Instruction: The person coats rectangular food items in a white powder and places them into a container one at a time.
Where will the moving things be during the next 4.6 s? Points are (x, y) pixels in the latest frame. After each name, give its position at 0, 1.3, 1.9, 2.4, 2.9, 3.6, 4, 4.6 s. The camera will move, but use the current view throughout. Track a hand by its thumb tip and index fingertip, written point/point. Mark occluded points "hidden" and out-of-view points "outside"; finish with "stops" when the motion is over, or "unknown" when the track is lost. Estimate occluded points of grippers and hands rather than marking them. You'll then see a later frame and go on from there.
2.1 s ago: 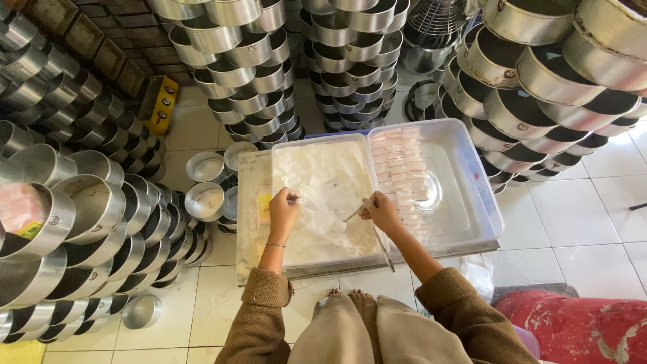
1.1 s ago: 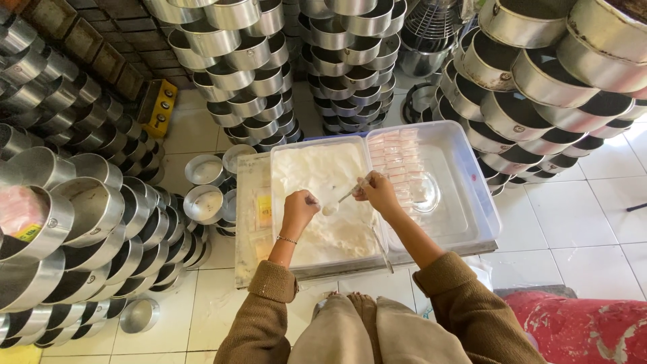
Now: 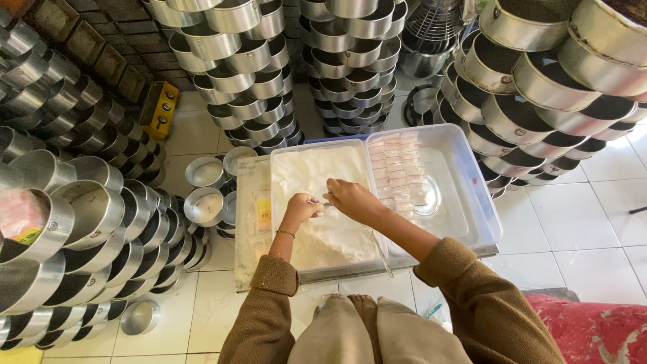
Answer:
metal spoon: (328, 201) (368, 241) stops
small clear plastic bag: (317, 206) (324, 203) (333, 204) (331, 206) (331, 209) (341, 207) (428, 195) (420, 201)
left hand: (322, 206)/(318, 202) (317, 199)/(317, 200) (328, 202)/(327, 193) (325, 202)/(324, 200) (326, 197)/(326, 198) (333, 205)/(331, 201) (305, 201)/(302, 196) (272, 216)/(270, 213)
right hand: (331, 198)/(333, 192) (333, 203)/(333, 198) (339, 198)/(338, 194) (335, 198)/(337, 196) (332, 197)/(334, 197) (350, 206)/(348, 200) (429, 189)/(427, 184) (422, 192)/(421, 187)

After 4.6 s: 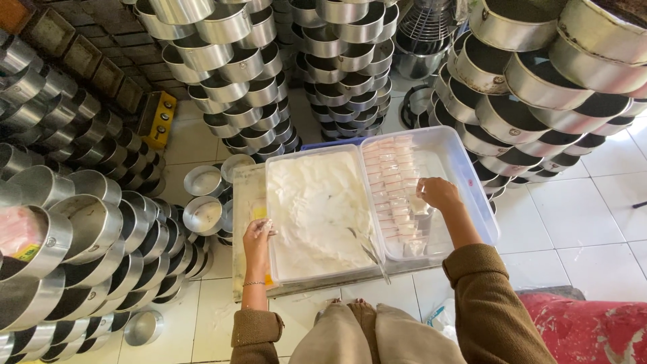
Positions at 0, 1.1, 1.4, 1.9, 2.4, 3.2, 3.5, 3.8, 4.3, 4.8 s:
small clear plastic bag: hidden hidden hidden hidden (260, 223) (249, 226) (248, 223) (288, 223) (313, 224) (328, 222)
left hand: (269, 224)/(267, 220) (254, 229)/(253, 222) (260, 225)/(256, 217) (262, 223)/(260, 218) (258, 222)/(258, 219) (249, 222)/(246, 221) (249, 221)/(242, 219) (281, 221)/(274, 215) (316, 221)/(312, 218) (327, 222)/(328, 218)
right hand: (420, 194)/(418, 188) (346, 243)/(345, 236) (348, 244)/(348, 241) (345, 243)/(347, 242) (345, 245)/(345, 243) (342, 248)/(342, 246) (317, 241)/(320, 239) (296, 220)/(295, 219) (321, 221)/(336, 201) (333, 226)/(335, 221)

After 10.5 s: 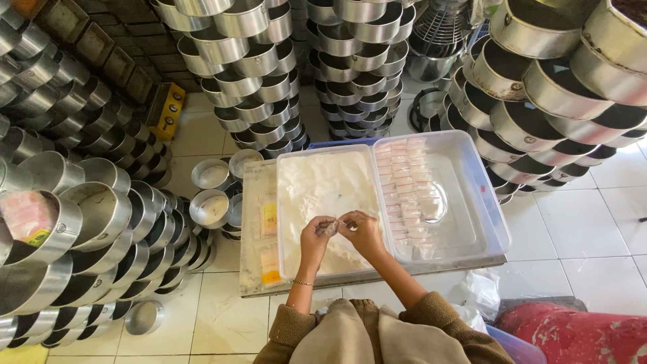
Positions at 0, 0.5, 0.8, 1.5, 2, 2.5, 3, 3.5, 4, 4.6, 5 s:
metal spoon: hidden hidden hidden hidden hidden (363, 231) (356, 230) (355, 233) (349, 220) stops
small clear plastic bag: (334, 226) (335, 227) (335, 226) (333, 226) (333, 225) (321, 224) (313, 222) (307, 220) (315, 219) (320, 220) (325, 220)
left hand: (335, 225)/(333, 219) (335, 225)/(335, 223) (333, 224)/(334, 223) (334, 228)/(334, 223) (335, 233)/(335, 217) (328, 228)/(326, 221) (318, 226)/(317, 219) (312, 224)/(312, 216) (322, 221)/(320, 216) (324, 224)/(325, 217) (328, 222)/(326, 215)
right hand: (340, 226)/(341, 223) (339, 228)/(342, 225) (339, 227)/(342, 224) (340, 226)/(341, 224) (342, 226)/(345, 221) (373, 239)/(374, 239) (370, 236)/(368, 235) (365, 236)/(363, 235) (362, 218)/(360, 220) stops

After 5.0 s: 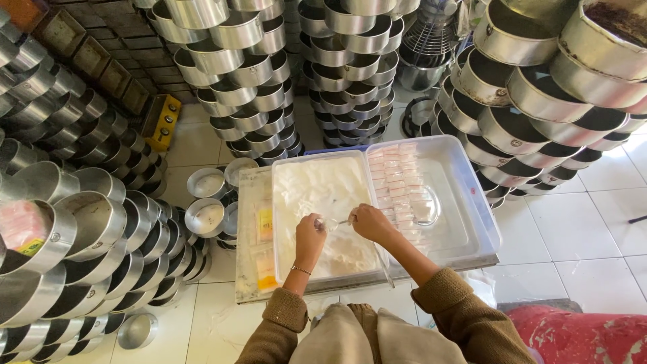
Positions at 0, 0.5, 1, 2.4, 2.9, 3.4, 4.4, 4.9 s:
metal spoon: (342, 222) (335, 217) (324, 214) (330, 205) (352, 205) (340, 222) (343, 202) (345, 226)
small clear plastic bag: (320, 224) (324, 221) (321, 218) (314, 214) (302, 211) (298, 210) (299, 204) (294, 203)
left hand: (324, 227)/(322, 220) (330, 223)/(326, 216) (330, 221)/(327, 213) (321, 215)/(319, 212) (308, 211)/(305, 205) (302, 209)/(299, 204) (306, 206)/(303, 199) (300, 204)/(298, 197)
right hand: (354, 219)/(354, 223) (347, 213)/(350, 214) (337, 208)/(336, 211) (332, 204)/(334, 205) (357, 204)/(356, 206) (342, 222)/(342, 221) (354, 197)/(352, 196) (349, 223)/(347, 223)

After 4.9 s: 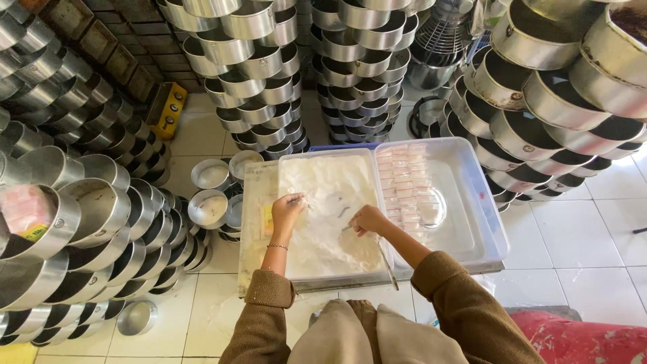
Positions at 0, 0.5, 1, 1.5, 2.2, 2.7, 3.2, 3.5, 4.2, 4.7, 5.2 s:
metal spoon: (349, 226) (349, 203) (343, 199) (344, 201) (339, 203) (331, 203) (343, 194) (361, 236) (369, 253) stops
small clear plastic bag: (299, 201) (311, 207) (317, 207) (317, 207) (320, 209) (323, 207) (313, 204) (321, 209) (339, 213) (335, 214) (332, 214)
left hand: (305, 203)/(304, 195) (317, 210)/(316, 202) (322, 214)/(321, 205) (323, 211)/(320, 207) (325, 209)/(321, 205) (328, 205)/(324, 202) (320, 205)/(317, 198) (325, 206)/(322, 202) (333, 215)/(332, 206) (332, 208)/(337, 206) (330, 209)/(329, 207)
right hand: (352, 224)/(351, 223) (361, 200)/(359, 198) (356, 194)/(353, 193) (353, 197)/(351, 195) (350, 198)/(346, 202) (341, 201)/(341, 202) (351, 189)/(348, 189) (365, 229)/(363, 227) (347, 211)/(347, 207) (340, 209)/(340, 205) (338, 208)/(338, 203)

